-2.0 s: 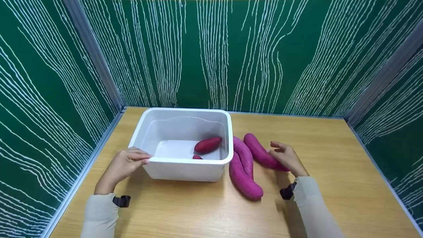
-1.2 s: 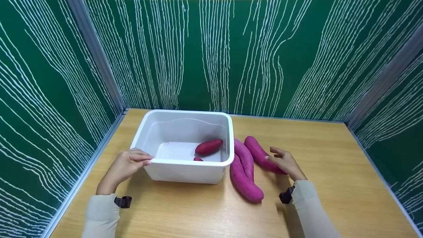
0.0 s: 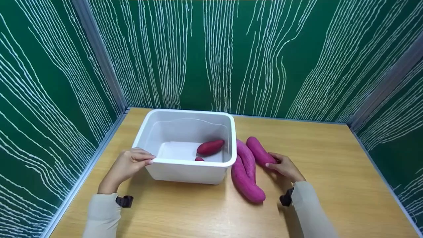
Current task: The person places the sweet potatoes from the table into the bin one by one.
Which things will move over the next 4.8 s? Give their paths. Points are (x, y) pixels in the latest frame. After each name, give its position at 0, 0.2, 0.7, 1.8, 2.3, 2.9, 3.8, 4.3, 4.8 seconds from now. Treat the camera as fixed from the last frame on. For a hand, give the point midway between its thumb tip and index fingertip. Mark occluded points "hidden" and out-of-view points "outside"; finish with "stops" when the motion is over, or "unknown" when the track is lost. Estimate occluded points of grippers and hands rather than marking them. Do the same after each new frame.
right hand: (274, 157) (275, 157) (274, 157) (276, 157) (278, 156) (279, 155) (277, 154) (276, 152) (275, 147)

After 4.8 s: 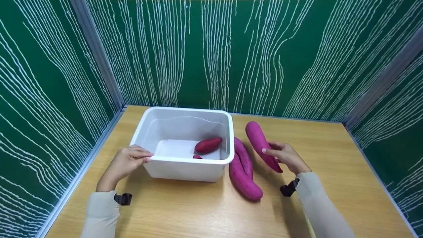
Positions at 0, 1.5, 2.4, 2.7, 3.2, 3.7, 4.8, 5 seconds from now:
thick purple sweet potato: (261, 146) (255, 136) (246, 128) (242, 125) (233, 122) (225, 121) (207, 122) (205, 123)
right hand: (272, 145) (267, 135) (257, 128) (252, 126) (243, 121) (235, 120) (217, 122) (216, 123)

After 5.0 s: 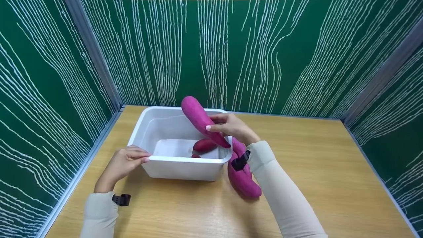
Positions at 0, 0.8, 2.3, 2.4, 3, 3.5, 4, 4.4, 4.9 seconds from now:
thick purple sweet potato: (203, 122) (191, 157) stops
right hand: (214, 122) (213, 122) (227, 124) (229, 124) (242, 126) (251, 133) (257, 139) (260, 145) (257, 149)

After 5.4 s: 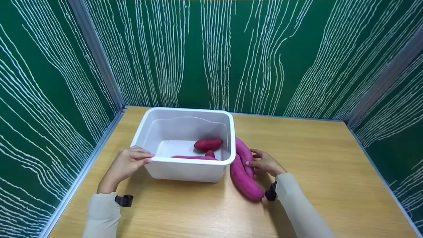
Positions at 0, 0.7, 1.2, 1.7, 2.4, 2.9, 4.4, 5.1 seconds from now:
curved, tapered purple sweet potato: (246, 156) (246, 156) (247, 156) (247, 156) (247, 156) (247, 155) (254, 152) (256, 147)
right hand: (256, 155) (256, 155) (257, 156) (257, 156) (256, 156) (257, 156) (265, 151) (268, 147)

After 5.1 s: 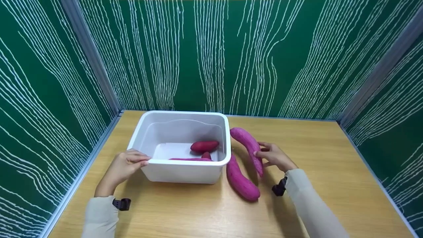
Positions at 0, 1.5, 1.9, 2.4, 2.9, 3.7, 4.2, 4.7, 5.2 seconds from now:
curved, tapered purple sweet potato: (251, 147) (255, 137) (253, 135) (251, 130) (249, 126) (240, 121) (232, 118) (222, 118) (214, 117)
right hand: (263, 147) (267, 137) (265, 135) (263, 131) (262, 127) (253, 121) (245, 119) (235, 117) (228, 117)

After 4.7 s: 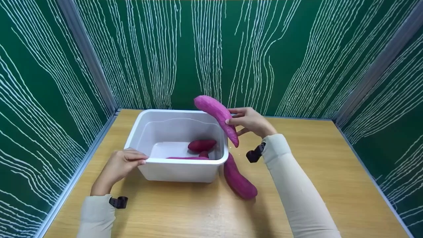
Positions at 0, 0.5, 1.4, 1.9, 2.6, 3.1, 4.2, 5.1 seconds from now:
curved, tapered purple sweet potato: (221, 115) (214, 114) (205, 116) (200, 118) (184, 147) stops
right hand: (233, 116) (226, 116) (217, 119) (213, 121) (215, 122) (216, 123) (233, 120) (248, 139)

